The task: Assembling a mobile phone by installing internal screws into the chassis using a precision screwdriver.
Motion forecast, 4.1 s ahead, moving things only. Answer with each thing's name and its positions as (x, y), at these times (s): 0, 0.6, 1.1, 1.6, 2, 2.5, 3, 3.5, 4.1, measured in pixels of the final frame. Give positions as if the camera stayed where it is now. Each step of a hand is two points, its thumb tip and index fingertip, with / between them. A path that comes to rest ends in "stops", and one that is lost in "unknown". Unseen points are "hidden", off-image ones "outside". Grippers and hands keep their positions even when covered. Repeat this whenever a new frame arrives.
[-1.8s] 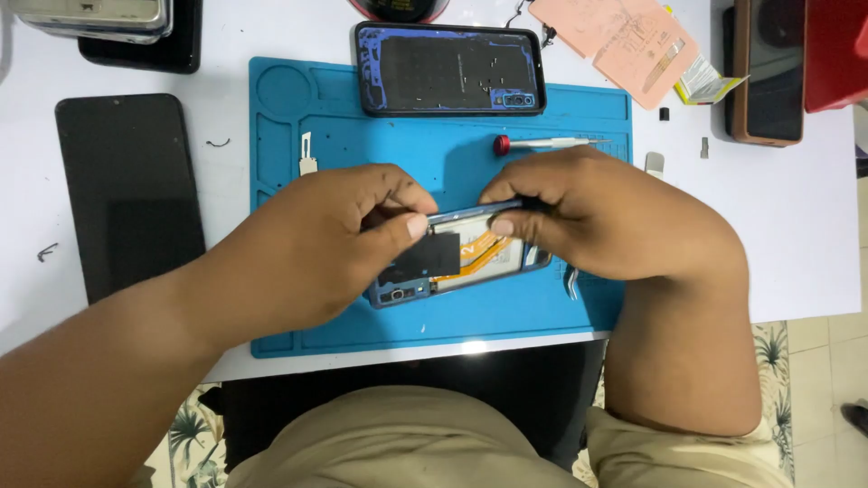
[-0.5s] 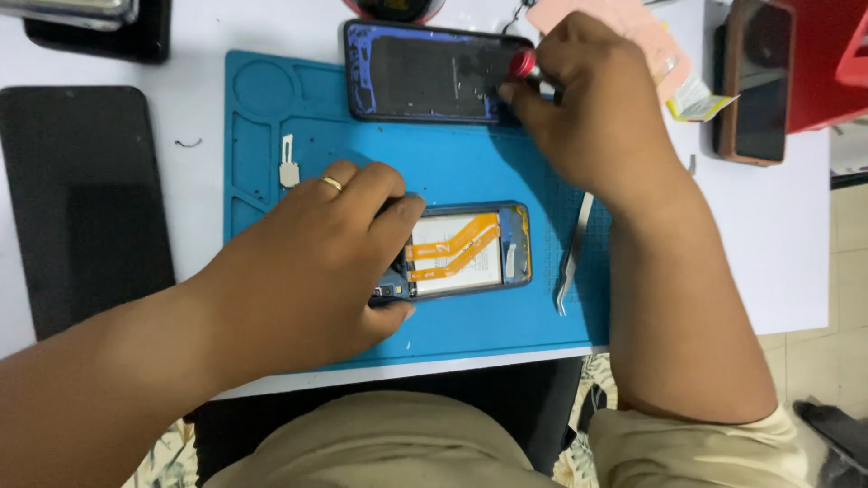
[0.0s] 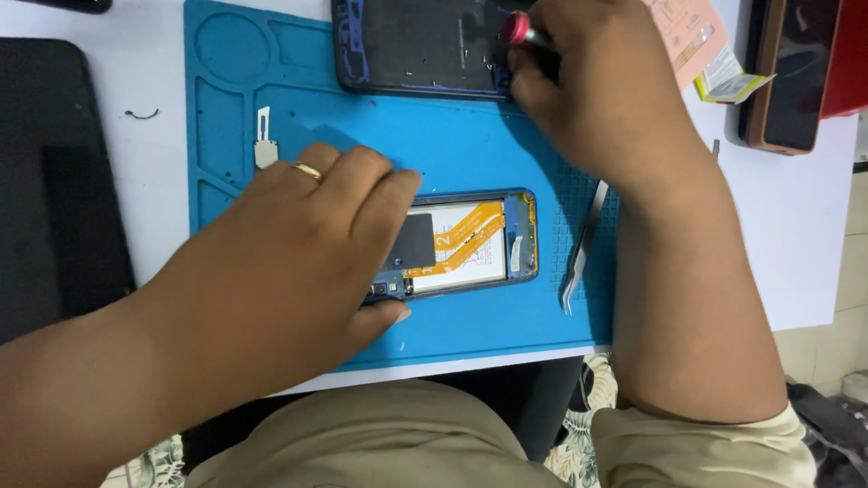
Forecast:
silver precision screwdriver with red cap: (533, 37) (454, 197) (429, 202) (434, 206) (432, 218) (512, 185) (480, 172) (458, 206) (430, 212)
left hand: (400, 319)/(406, 188) (391, 335)/(373, 237) (389, 329)/(366, 247) (392, 333)/(371, 238) (392, 332)/(362, 244) (390, 332)/(374, 227) (385, 331)/(374, 222) (381, 335)/(365, 233) (381, 333)/(362, 236)
right hand: (530, 61)/(559, 63) (438, 206)/(447, 208) (431, 201)/(411, 204) (421, 197)/(411, 202) (425, 207)/(405, 216) (496, 210)/(485, 153) (464, 197)/(512, 86) (445, 249)/(454, 163) (430, 252)/(446, 197)

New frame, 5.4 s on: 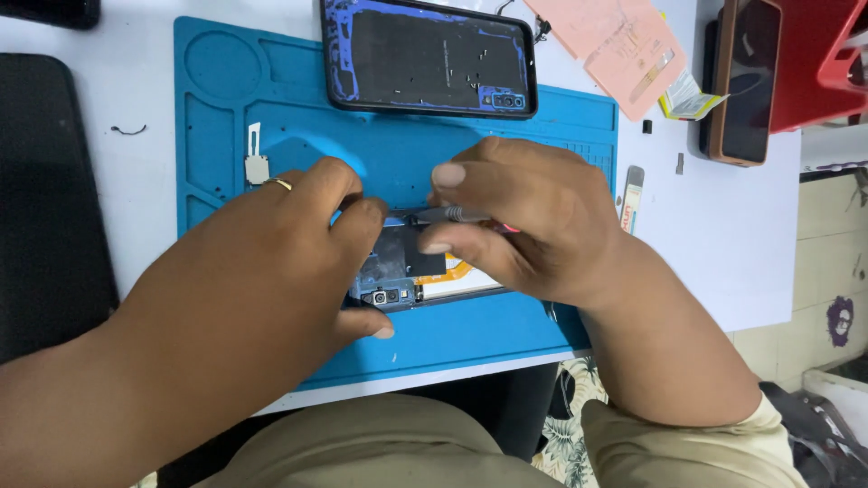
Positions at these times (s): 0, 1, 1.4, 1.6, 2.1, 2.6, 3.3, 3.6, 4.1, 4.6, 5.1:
opened phone chassis with orange flex cables: (441, 260) (442, 263) (446, 257) (447, 255) (450, 251) (450, 252) (459, 254) stops
silver precision screwdriver with red cap: (461, 216) (453, 223) (594, 121) (663, 40) (619, 25) (594, 41) (609, 23) (629, 10) (625, 14) (658, 26) (694, 70)
left hand: (374, 347)/(352, 240) (376, 340)/(354, 241) (382, 339)/(370, 224) (386, 332)/(370, 230) (381, 336)/(377, 220) (384, 326)/(380, 212) (407, 142)/(398, 115) (372, 82)/(379, 94) (364, 89)/(396, 88) (513, 111)/(472, 160) (511, 110)/(522, 170)
right hand: (431, 244)/(443, 180) (436, 239)/(433, 201) (476, 186)/(503, 151) (604, 50)/outside outside (651, 3)/(654, 15) outside outside outside (668, 1)/outside (682, 69)/(803, 4)

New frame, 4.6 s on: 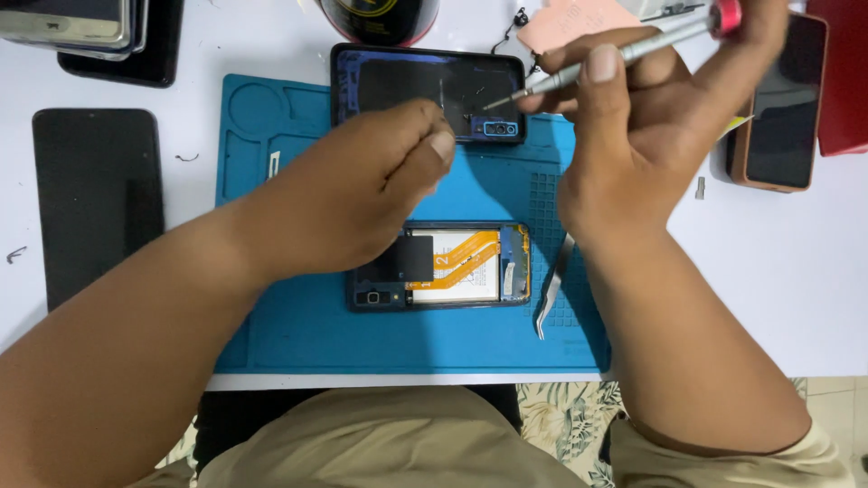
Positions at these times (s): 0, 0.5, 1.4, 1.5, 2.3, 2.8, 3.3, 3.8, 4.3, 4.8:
opened phone chassis with orange flex cables: (438, 266) (438, 266) (438, 266) (438, 266) (438, 266) (438, 266) (438, 266) (438, 269) (408, 251) (404, 252)
silver precision screwdriver with red cap: (608, 61) (629, 102) (603, 109) (602, 110) (585, 120) (577, 125) (601, 118) (660, 166) (574, 179) (564, 173)
left hand: (452, 142)/(421, 183) (448, 142)/(468, 192) (461, 148)/(452, 210) (461, 146)/(451, 210) (454, 141)/(454, 205) (448, 136)/(456, 199) (434, 135)/(394, 182) (408, 322)/(420, 241) (362, 302)/(409, 212) (370, 317)/(415, 226)
right hand: (604, 40)/outside (610, 101)/(733, 36) (615, 100)/(725, 40) (615, 101)/(722, 40) (606, 107)/(690, 56) (615, 105)/(681, 61) (622, 109)/(660, 75) (704, 158)/(655, 153) (575, 175)/(651, 117) (551, 187)/(631, 119)

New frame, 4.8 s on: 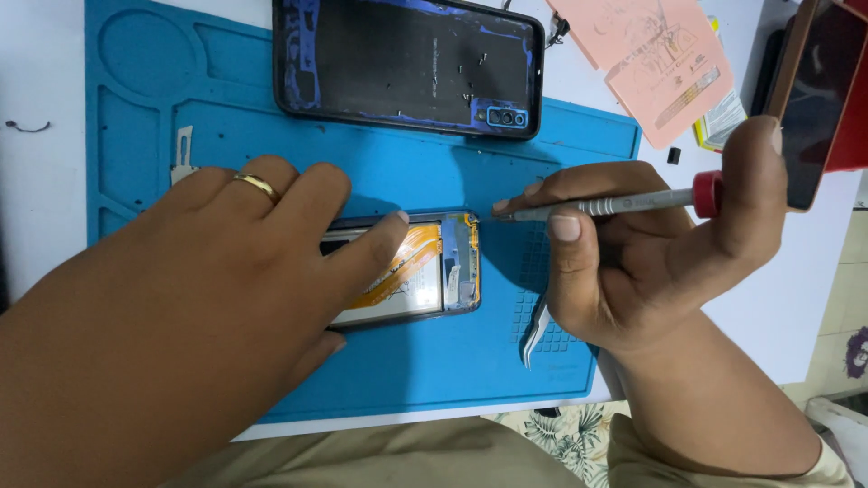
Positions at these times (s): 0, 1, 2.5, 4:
opened phone chassis with orange flex cables: (373, 271) (364, 276) (360, 285) (377, 320)
silver precision screwdriver with red cap: (604, 206) (562, 238) (552, 237) (539, 240)
left hand: (326, 353)/(389, 239) (323, 345)/(389, 229) (313, 336)/(373, 243) (376, 94)/(408, 68)
right hand: (575, 214)/(725, 156) (530, 257)/(641, 231) (527, 256)/(590, 220) (514, 249)/(552, 231)

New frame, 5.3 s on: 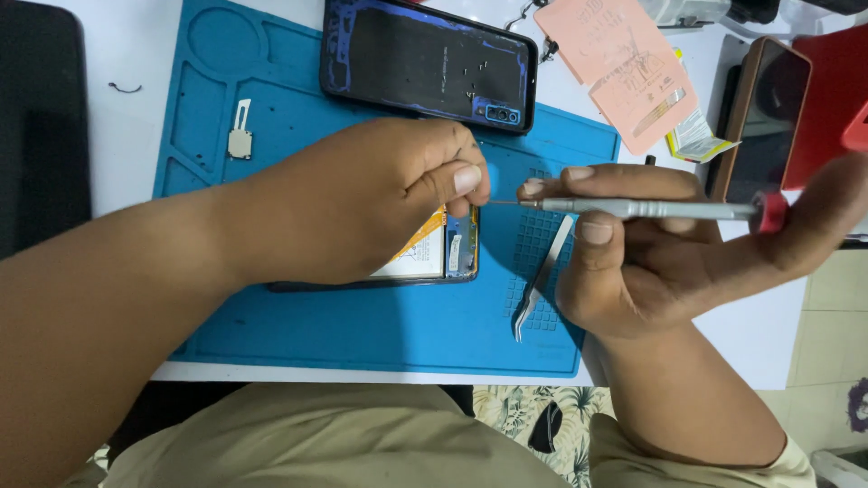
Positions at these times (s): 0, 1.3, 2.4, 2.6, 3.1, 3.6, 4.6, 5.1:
opened phone chassis with orange flex cables: (396, 258) (396, 258) (411, 263) (410, 263) (410, 263) (411, 263) (382, 247) (382, 247)
silver precision screwdriver with red cap: (635, 209) (609, 210) (561, 208) (556, 208) (551, 210) (536, 223) (519, 220) (517, 227)
left hand: (475, 171)/(476, 215) (471, 169)/(480, 206) (412, 215)/(398, 232) (409, 214)/(393, 236) (423, 224)/(414, 227) (420, 219)/(418, 225) (404, 63)/(384, 84) (420, 52)/(433, 72)
right hand: (606, 191)/(829, 194) (582, 208)/(758, 205) (529, 214)/(609, 162) (525, 214)/(604, 159) (518, 219)/(588, 166) (517, 232)/(559, 192) (519, 233)/(533, 191) (521, 236)/(524, 201)

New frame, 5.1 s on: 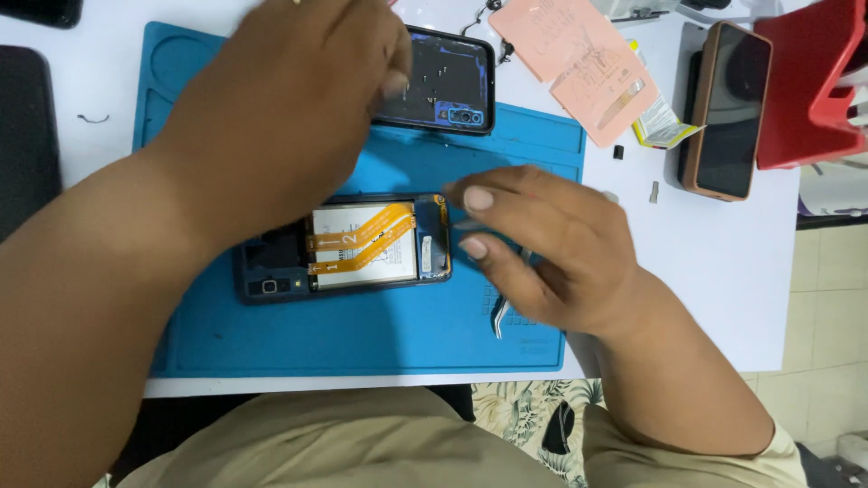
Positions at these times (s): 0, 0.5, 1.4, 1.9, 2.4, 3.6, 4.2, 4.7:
opened phone chassis with orange flex cables: (345, 248) (345, 248) (345, 248) (345, 248) (345, 248) (345, 248) (398, 265) (423, 267)
silver precision screwdriver with red cap: (468, 225) (499, 219) (565, 229) (555, 228) (549, 225) (554, 230) (526, 229) (554, 220)
left hand: (368, 66)/(381, 84) (413, 121)/(395, 157) (420, 137)/(411, 195) (427, 144)/(410, 201) (427, 149)/(414, 200) (416, 150)/(401, 167) (397, 239)/(403, 233) (395, 256)/(413, 262)
right hand: (475, 233)/(470, 199) (456, 241)/(473, 218) (546, 230)/(703, 236) (539, 232)/(643, 239) (539, 228)/(635, 239) (531, 219)/(632, 186) (512, 226)/(558, 183) (525, 210)/(524, 217)

